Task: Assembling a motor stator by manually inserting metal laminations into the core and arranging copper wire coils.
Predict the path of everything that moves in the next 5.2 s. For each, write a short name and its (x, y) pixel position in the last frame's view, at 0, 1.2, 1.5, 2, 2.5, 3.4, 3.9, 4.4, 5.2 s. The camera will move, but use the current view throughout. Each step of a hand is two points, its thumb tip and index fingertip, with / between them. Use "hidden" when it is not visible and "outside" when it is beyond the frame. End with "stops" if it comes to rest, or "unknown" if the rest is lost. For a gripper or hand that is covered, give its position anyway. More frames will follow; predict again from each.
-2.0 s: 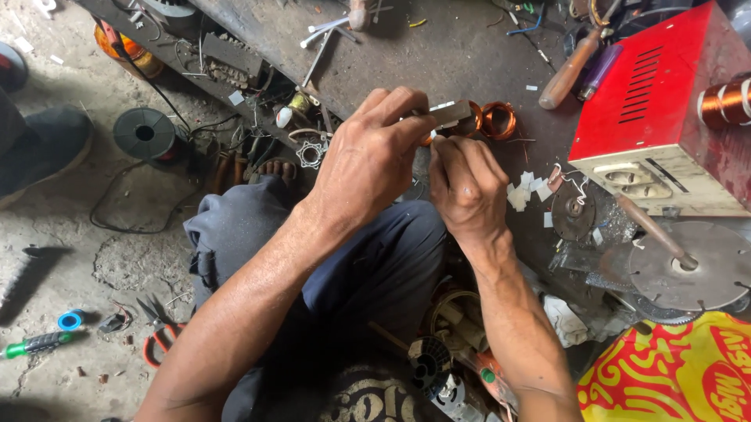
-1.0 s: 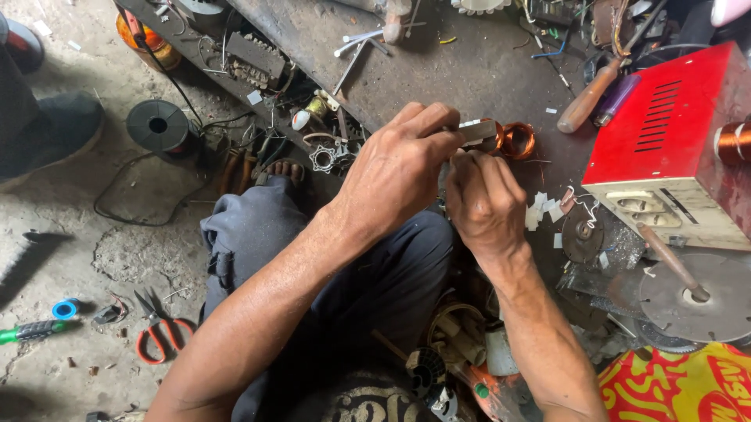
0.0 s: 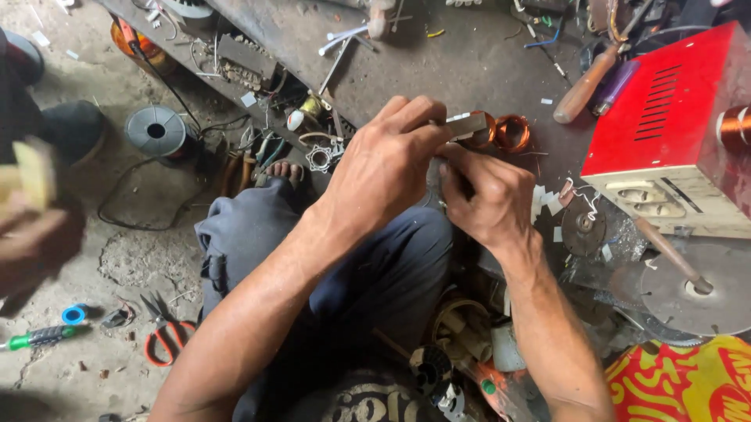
steel stator core with white slot insulation: (462, 127) (461, 127) (461, 126) (459, 105) (457, 109) (445, 109) stops
left hand: (430, 146)/(456, 136) (425, 146)/(451, 139) (439, 134)/(450, 146) (413, 138)/(478, 100) (436, 130)/(453, 116) (419, 144)/(428, 132) (420, 142)/(422, 129) (427, 140)/(428, 125) (421, 149)/(425, 139)
right hand: (452, 167)/(442, 149) (461, 138)/(457, 137) (466, 127)/(462, 148) (452, 158)/(467, 137) (434, 149)/(451, 127) (429, 151)/(443, 138) (432, 150)/(447, 145) (429, 149)/(443, 126) (434, 151)/(436, 130)

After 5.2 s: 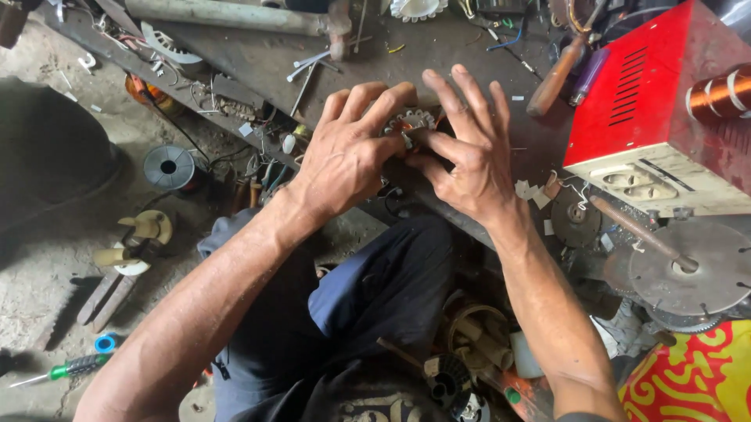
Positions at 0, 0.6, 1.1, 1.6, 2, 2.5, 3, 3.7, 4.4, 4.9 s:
steel stator core with white slot insulation: (412, 122) (422, 124) (420, 127) (429, 149) (423, 154) (414, 146) (414, 146) (417, 143) (415, 151) (421, 152)
left hand: (393, 160)/(396, 150) (393, 159)/(418, 133) (412, 158)/(447, 96) (407, 168)/(447, 132) (399, 175)/(424, 148) (391, 167)/(395, 158) (390, 169)/(396, 159) (390, 161)/(402, 150) (399, 176)/(386, 166) (400, 166)/(411, 150)
right hand: (409, 160)/(408, 141) (438, 174)/(442, 141) (478, 172)/(485, 155) (440, 163)/(438, 149) (398, 162)/(405, 150) (398, 167)/(413, 167) (396, 180)/(414, 171) (398, 162)/(413, 164) (400, 181)/(409, 173) (392, 177)/(436, 112)

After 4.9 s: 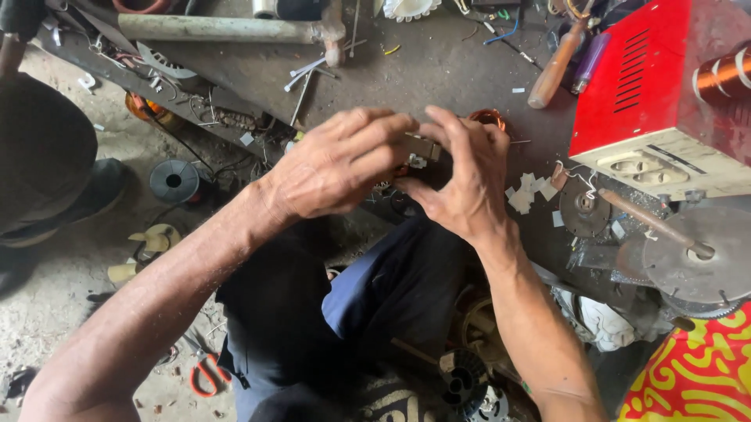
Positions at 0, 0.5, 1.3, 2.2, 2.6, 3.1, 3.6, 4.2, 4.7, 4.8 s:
steel stator core with white slot insulation: (415, 150) (406, 148) (407, 140) (403, 140) (408, 114) stops
left hand: (395, 167)/(405, 150) (387, 188)/(416, 93) (396, 177)/(400, 114) (387, 178)/(428, 93) (405, 166)/(414, 57) (406, 155)/(392, 126) (417, 159)/(390, 76) (402, 151)/(385, 107) (354, 128)/(347, 71) (265, 77)/(265, 61)
right hand: (389, 177)/(428, 108) (404, 174)/(418, 118) (403, 169)/(419, 117) (420, 111)/(438, 93) (445, 169)/(461, 117) (407, 150)/(432, 139) (414, 140)/(426, 143) (404, 154)/(434, 161) (411, 173)/(434, 170) (446, 180)/(466, 173)

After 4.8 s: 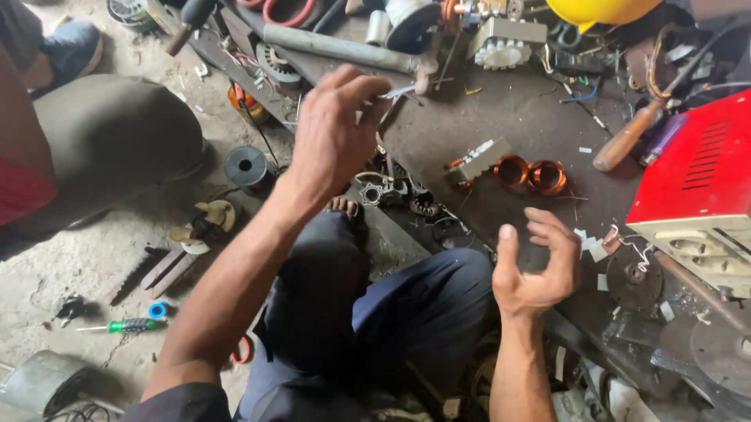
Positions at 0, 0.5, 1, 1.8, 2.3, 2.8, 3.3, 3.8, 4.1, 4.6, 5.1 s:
left hand: (384, 100)/(390, 87) (384, 113)/(385, 99) (461, 322)/(476, 315) (471, 196)/(477, 185) (467, 198)/(476, 190) (466, 203)/(475, 198) stops
right hand: (511, 229)/(532, 228) (528, 237)/(540, 242) (494, 300)/(480, 292) (491, 211)/(486, 207) (493, 204)/(485, 198) (496, 197)/(490, 194) (502, 200)/(496, 195) (474, 223)/(471, 219) (478, 221)/(477, 220) (499, 196)/(496, 188) (482, 217)/(482, 214)

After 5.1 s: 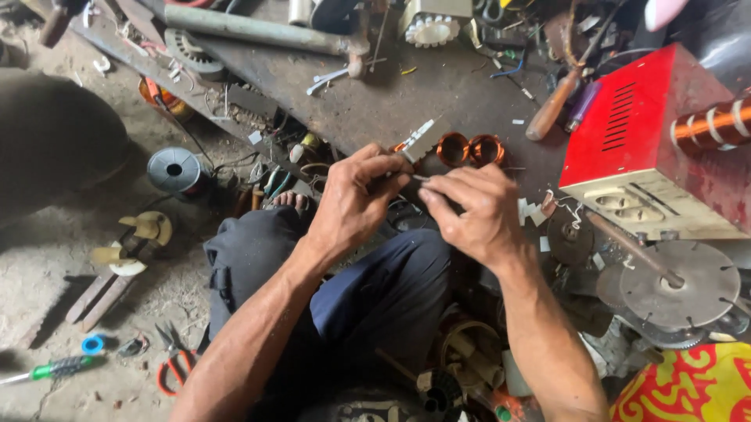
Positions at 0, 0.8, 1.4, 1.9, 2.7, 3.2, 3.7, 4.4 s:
right hand: (424, 188)/(424, 186) (431, 174)/(428, 173) (422, 191)/(419, 191) (433, 176)/(429, 175) (424, 187)/(418, 189) (425, 175)/(421, 178) (428, 175)/(428, 176) (416, 175)/(418, 172)

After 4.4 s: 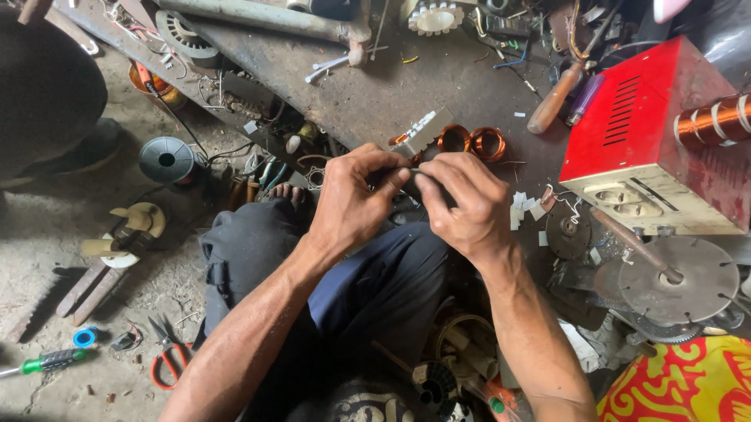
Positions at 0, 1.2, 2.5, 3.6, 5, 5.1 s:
steel stator core with white slot insulation: (424, 132) (418, 138) (418, 136) (443, 133) stops
thin metal hex key: (413, 170) (403, 165) (397, 164) (390, 96) hidden hidden
copper wire coil: (454, 141) (454, 141) (454, 141) (454, 141) (451, 163) (451, 163)
copper wire coil: (488, 144) (488, 144) (488, 144) (519, 146) (503, 158) (504, 158)
left hand: (405, 178)/(407, 173) (402, 163)/(396, 164) (391, 168)/(384, 167) (392, 102)/(390, 94) (441, 127)/(451, 101) (447, 126)/(453, 94)
right hand: (418, 168)/(421, 165) (415, 158)/(419, 159) (418, 155)/(421, 160) (496, 148)/(507, 139) (482, 190)/(480, 133) (486, 188)/(481, 136)

